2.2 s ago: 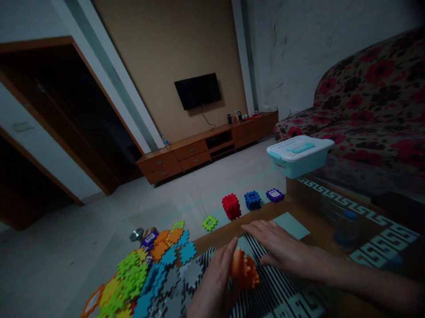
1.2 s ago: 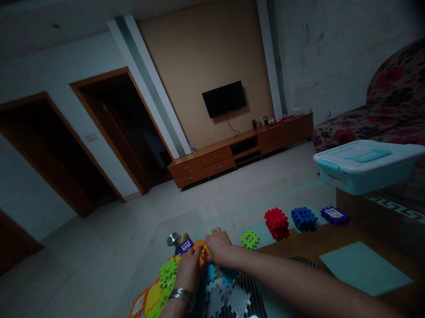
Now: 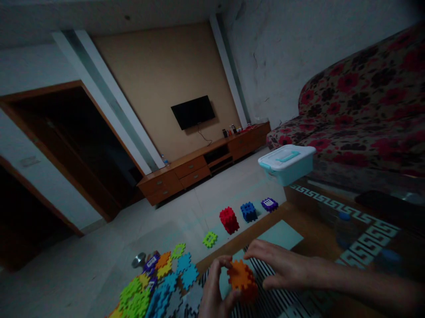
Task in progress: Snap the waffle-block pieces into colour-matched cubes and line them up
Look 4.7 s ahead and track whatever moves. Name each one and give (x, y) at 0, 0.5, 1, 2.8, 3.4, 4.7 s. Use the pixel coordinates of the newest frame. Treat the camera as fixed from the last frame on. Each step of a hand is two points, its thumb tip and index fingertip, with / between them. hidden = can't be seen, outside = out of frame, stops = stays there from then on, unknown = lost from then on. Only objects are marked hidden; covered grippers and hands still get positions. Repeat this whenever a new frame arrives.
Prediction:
stack of orange waffle blocks: (246, 285) (245, 284) (245, 284) (245, 284) (246, 281) (245, 240)
left hand: (240, 286)/(231, 268) (187, 266)/(191, 251) (169, 267)/(173, 263) unknown
right hand: (266, 291)/(244, 262) (261, 269)/(244, 255) (194, 266)/(186, 258) (212, 246)/(203, 244) (269, 252)/(258, 248) (263, 248)/(253, 239)

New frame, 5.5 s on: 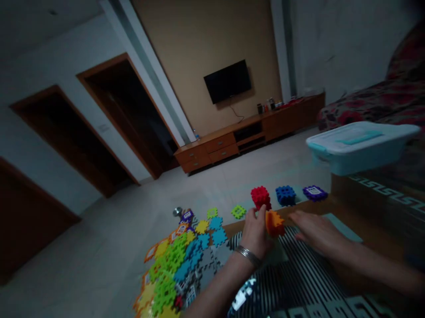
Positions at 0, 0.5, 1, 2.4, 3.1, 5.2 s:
light blue waffle piece: (219, 237) (219, 237) (217, 239) (223, 221) (232, 240) (236, 241)
left hand: (271, 249)/(265, 207) outside/(176, 315) outside/(183, 297) (198, 245)/(194, 240) (199, 246)/(198, 237) unknown
right hand: (301, 237)/(289, 226) outside (220, 251)/(217, 247) (224, 231)/(227, 221) (240, 253)/(234, 239) (245, 255)/(234, 240)

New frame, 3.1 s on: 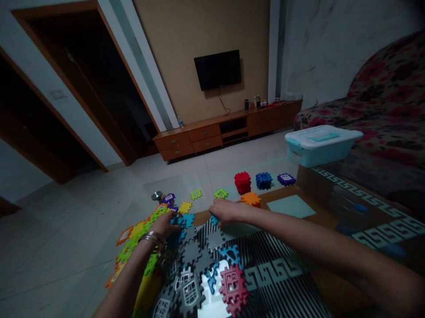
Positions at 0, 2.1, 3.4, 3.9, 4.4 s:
light blue waffle piece: (214, 218) (218, 219) (227, 222) (233, 227) (227, 229)
right hand: (221, 229)/(216, 217) (226, 230)/(216, 218) (236, 231)/(229, 217) (225, 306)/(220, 291) (233, 227)/(229, 227)

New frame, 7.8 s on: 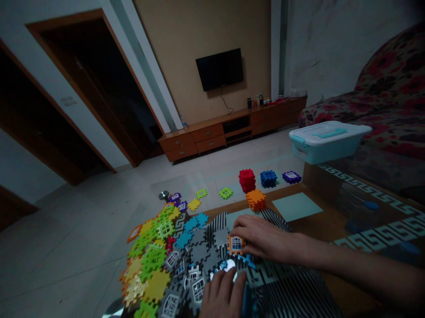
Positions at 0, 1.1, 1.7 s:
stack of light blue waffle blocks: (246, 299) (234, 293) (240, 295)
bunch of light blue waffle pieces: (185, 238) (178, 231) (181, 228)
left hand: (235, 305)/(240, 269) (184, 235)/(179, 226) (182, 237)/(182, 220)
right hand: (242, 251)/(230, 240) outside/(223, 283) (221, 236)/(212, 227)

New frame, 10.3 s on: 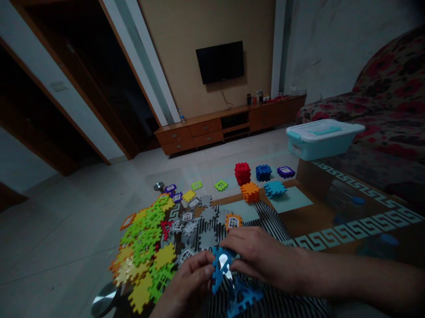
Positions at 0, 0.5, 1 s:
blue triangular waffle piece: (223, 267) (241, 298) (266, 264)
blue triangular waffle piece: (244, 299) (242, 304) (265, 269)
right hand: (231, 272)/(227, 263) (255, 316)/(249, 291) (273, 281)/(266, 266)

